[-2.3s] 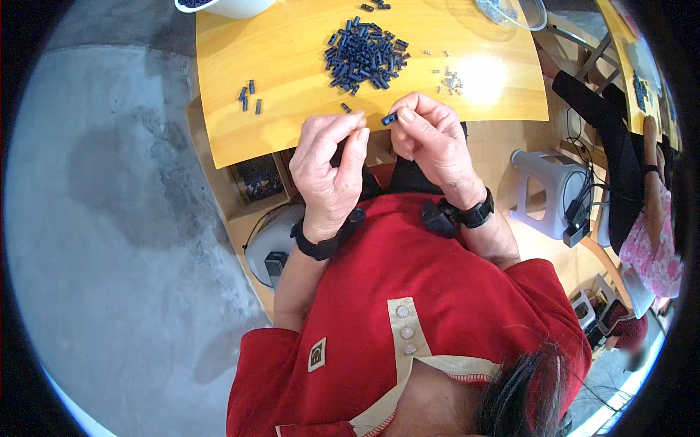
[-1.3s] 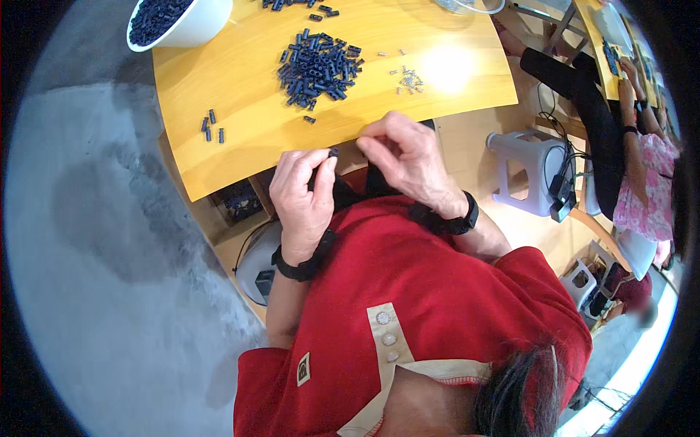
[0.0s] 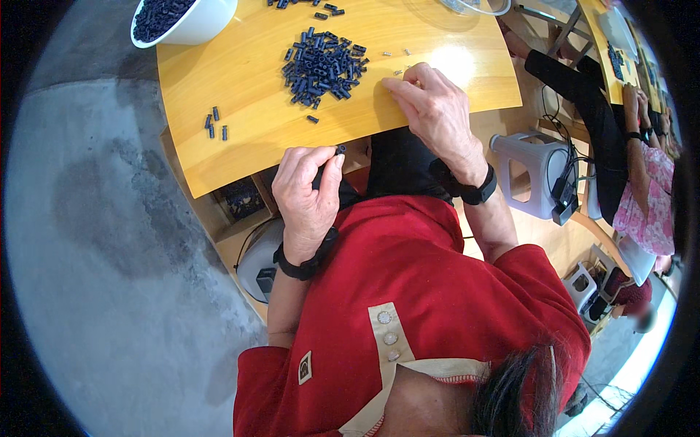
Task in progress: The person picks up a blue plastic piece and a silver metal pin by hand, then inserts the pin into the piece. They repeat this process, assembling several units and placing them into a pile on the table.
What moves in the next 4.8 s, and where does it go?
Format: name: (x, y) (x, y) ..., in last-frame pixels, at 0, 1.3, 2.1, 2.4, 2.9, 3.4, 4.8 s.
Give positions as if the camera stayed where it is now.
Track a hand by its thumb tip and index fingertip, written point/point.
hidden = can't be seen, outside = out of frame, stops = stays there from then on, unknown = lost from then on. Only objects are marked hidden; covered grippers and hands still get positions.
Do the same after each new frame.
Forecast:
blue plastic sleeve: (340, 151) (348, 157) (328, 166) (308, 160) (322, 159) (353, 163) (353, 168)
silver metal pin: hidden (353, 152) (319, 156) (309, 157) (325, 156) hidden (357, 166)
small blue plastic insert: (313, 119) (313, 119) (313, 119) (313, 119) (344, 146) (364, 162) (367, 163)
left hand: (336, 156)/(331, 150) (345, 164)/(338, 158) (325, 169)/(321, 166) (307, 165)/(300, 163) (318, 163)/(312, 161) (344, 167)/(343, 163) (348, 171)/(344, 168)
right hand: (400, 94)/(391, 83) (360, 148)/(358, 149) (332, 158)/(338, 159) (322, 127)/(326, 121) (352, 141)/(349, 136) (374, 155)/(367, 152) (381, 152)/(372, 152)

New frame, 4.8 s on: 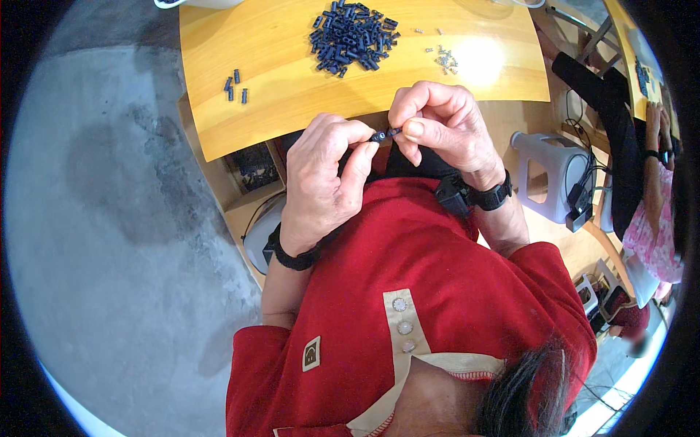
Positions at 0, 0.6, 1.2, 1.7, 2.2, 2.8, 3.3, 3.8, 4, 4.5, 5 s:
blue plastic sleeve: (377, 138) (380, 137) (383, 132) (385, 132) (382, 135) (385, 131) (397, 134) (335, 120) (313, 117) (270, 111) hidden
left hand: (371, 141)/(368, 136) (373, 144)/(371, 137) (376, 138)/(372, 134) (369, 140)/(372, 127) (371, 142)/(372, 125) (375, 136)/(378, 128) (376, 139)/(383, 124) (374, 159)/(387, 143) (375, 168)/(378, 147) (279, 121)/(273, 115) (239, 105)/(233, 104)

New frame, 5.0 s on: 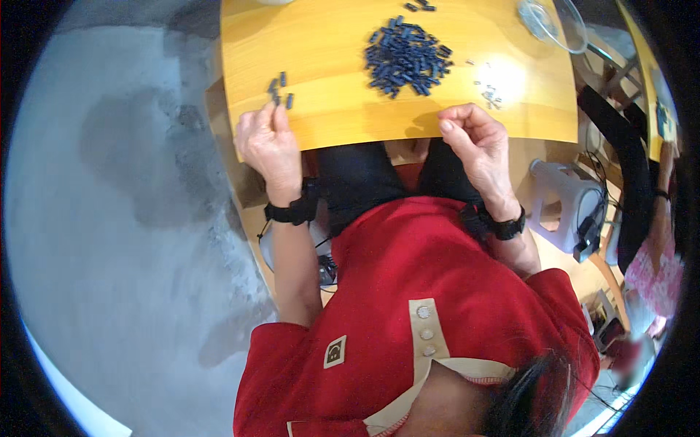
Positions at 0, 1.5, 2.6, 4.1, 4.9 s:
blue plastic sleeve: hidden (433, 150) (424, 149) (436, 165) (424, 167)
left hand: (280, 108)/(274, 106) (425, 155)/(430, 138) (413, 153)/(414, 145) (418, 171)/(431, 161) (413, 167)/(417, 160)
right hand: (440, 125)/(439, 120) (442, 150)/(433, 152) (481, 83)/(481, 80) (451, 167)/(452, 162) (431, 168)/(431, 161)

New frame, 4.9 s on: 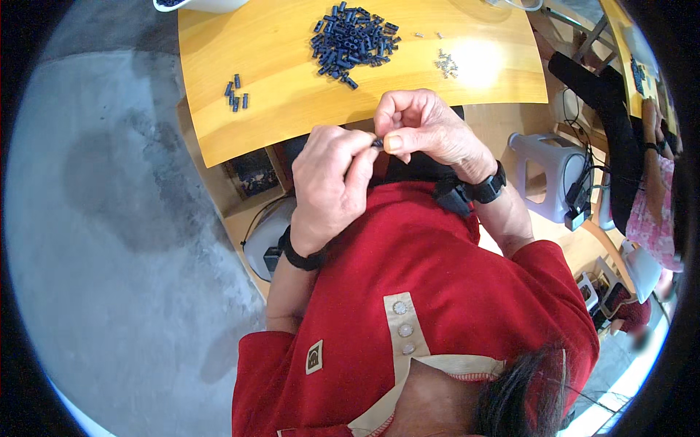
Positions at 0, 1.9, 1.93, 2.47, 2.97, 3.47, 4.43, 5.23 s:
blue plastic sleeve: (377, 143) (347, 143) (347, 143) (356, 132) (356, 125) (375, 128) (384, 141) (391, 138)
silver metal pin: hidden (352, 139) (350, 138) (358, 133) (360, 128) (377, 128) hidden hidden
small blue plastic insert: hidden hidden hidden hidden (386, 64) (397, 115) (392, 136) (396, 134)
left hand: (367, 144)/(368, 137) (342, 148)/(339, 144) (341, 147)/(338, 143) (351, 140)/(345, 134) (352, 134)/(346, 128) (365, 135)/(362, 128) (370, 143)/(373, 136) (377, 143)/(379, 135)
right hand: (383, 142)/(385, 136) (424, 80)/(419, 77) (425, 78)/(421, 75) (383, 74)/(389, 67) (394, 72)/(398, 67) (408, 114)/(403, 105) (403, 136)/(405, 129) (412, 117)/(384, 132)

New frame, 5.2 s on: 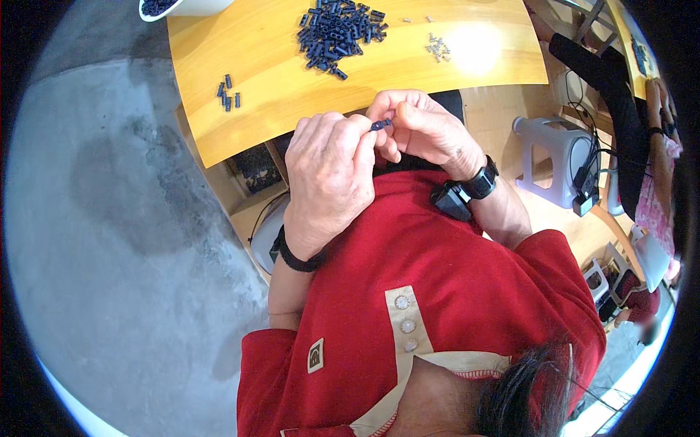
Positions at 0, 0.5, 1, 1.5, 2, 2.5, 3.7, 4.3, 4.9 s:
blue plastic sleeve: (376, 126) (381, 131) (321, 121) (277, 117) (246, 115) (236, 109) stops
blue plastic sleeve: (340, 74) (340, 74) (340, 74) (340, 74) (340, 74) (338, 73) (363, 121) (365, 122) (362, 112)
left hand: (367, 132)/(368, 124) (374, 137)/(378, 126) (371, 150)/(374, 140) (368, 143)/(366, 139) (252, 120)/(246, 121) (239, 111)/(230, 115) (359, 130)/(359, 118) (359, 131)/(358, 119) (357, 121)/(353, 114)
right hand: (402, 103)/(374, 121) (394, 123)/(372, 133) (386, 146)/(372, 149) (372, 136)/(370, 140) (379, 93)/(381, 96) (357, 80)/(362, 74) (372, 120)/(373, 116) (372, 125)/(373, 125) (417, 27)/(419, 22)

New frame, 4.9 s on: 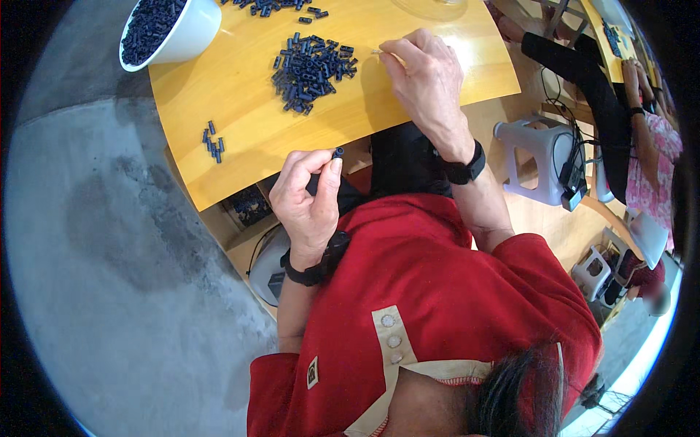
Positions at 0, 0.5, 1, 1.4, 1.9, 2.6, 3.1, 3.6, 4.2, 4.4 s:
blue plastic sleeve: (338, 153) (333, 156) (341, 169) (342, 171) (348, 181) (319, 171) (320, 168) (326, 171) (336, 172) (338, 174)
silver metal pin: (375, 51) (369, 92) (360, 149) (349, 165) (338, 165) (326, 166) (327, 163) (331, 166) (342, 166) (344, 168)
left hand: (335, 160)/(330, 154) (331, 163)/(326, 158) (336, 173)/(332, 165) (336, 171)/(334, 166) (340, 178)/(343, 172) (320, 174)/(314, 169) (322, 170)/(317, 167) (324, 172)/(321, 166) (332, 173)/(328, 170) (333, 174)/(331, 171)
right hand: (385, 57)/(386, 52) (370, 73)/(366, 73) (373, 141)/(360, 138) (357, 161)/(359, 146) (359, 176)/(356, 158) (324, 113)/(317, 108) (334, 116)/(332, 110) (352, 117)/(347, 111) (372, 148)/(362, 148) (371, 154)/(363, 153)

